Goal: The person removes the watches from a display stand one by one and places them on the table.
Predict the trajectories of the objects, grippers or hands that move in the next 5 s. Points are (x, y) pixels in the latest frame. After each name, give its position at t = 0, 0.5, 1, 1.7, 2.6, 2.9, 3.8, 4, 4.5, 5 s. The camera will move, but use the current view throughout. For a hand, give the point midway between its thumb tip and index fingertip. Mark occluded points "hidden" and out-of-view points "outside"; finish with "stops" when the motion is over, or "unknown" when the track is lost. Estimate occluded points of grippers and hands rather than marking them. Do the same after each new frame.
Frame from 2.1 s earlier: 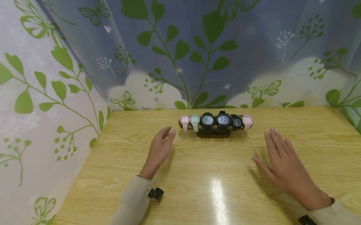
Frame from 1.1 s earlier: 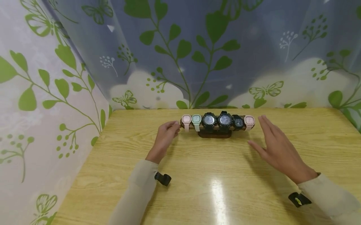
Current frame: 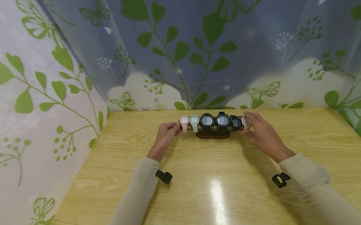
pink square watch: (246, 122) (247, 122) (246, 123) (251, 123) (258, 132) (252, 140) (226, 149) (220, 151) (206, 153) (196, 153)
right hand: (240, 122) (240, 123) (239, 122) (244, 123) (251, 131) (246, 138) (223, 146) (218, 148) (205, 149) (197, 150)

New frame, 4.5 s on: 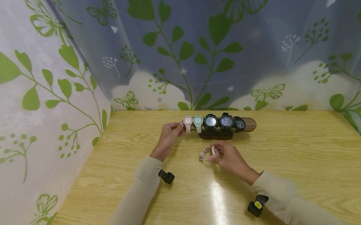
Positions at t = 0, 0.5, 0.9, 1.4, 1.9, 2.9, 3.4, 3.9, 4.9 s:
pink square watch: (209, 154) (199, 153) stops
right hand: (209, 150) (200, 150) (199, 151) (202, 151) (221, 147) (248, 131) (237, 127) (235, 124) (232, 125)

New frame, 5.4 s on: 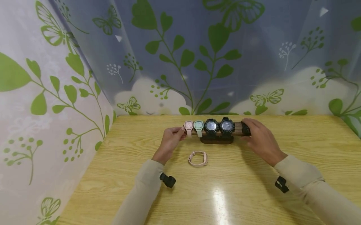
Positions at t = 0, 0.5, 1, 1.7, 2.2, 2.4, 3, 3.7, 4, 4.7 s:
slim black square watch: (246, 129) (255, 130) (260, 136) (249, 148) (238, 153) (233, 154) (224, 157) (219, 158) stops
right hand: (239, 129) (246, 129) (252, 135) (244, 145) (233, 149) (229, 150) (221, 153) (218, 155) (217, 157) (235, 148)

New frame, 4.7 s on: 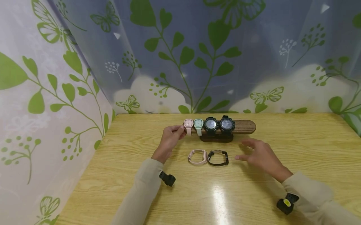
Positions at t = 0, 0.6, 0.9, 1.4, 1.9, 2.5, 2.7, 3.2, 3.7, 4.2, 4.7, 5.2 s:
chunky black round watch: (227, 125) (227, 125) (227, 125) (227, 125) (225, 125) (232, 125) (234, 125) (245, 126) (255, 127) (260, 136) (253, 147) (247, 151)
right hand: (235, 147) (245, 133) (240, 127) (226, 126) (223, 125) (230, 125) (232, 126) (241, 125) (250, 128) (254, 135) (249, 144) (244, 147)

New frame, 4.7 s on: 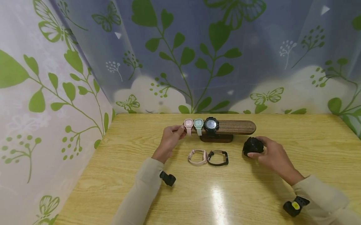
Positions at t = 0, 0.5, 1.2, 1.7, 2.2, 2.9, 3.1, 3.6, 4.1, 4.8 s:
chunky black round watch: (253, 148) (247, 151) (241, 155) stops
right hand: (249, 144) (244, 147) (240, 152) (239, 154) (239, 153) (247, 129) (248, 126) stops

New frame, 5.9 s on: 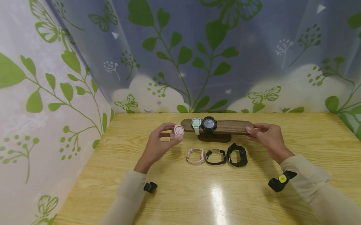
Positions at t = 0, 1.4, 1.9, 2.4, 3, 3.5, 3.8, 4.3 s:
pink square watch: (178, 132) (243, 177) (248, 180) (249, 181) (248, 182) (243, 183) stops
left hand: (180, 131) (244, 175) (248, 178) (249, 178) (247, 178) (226, 147) (206, 130) (191, 123)

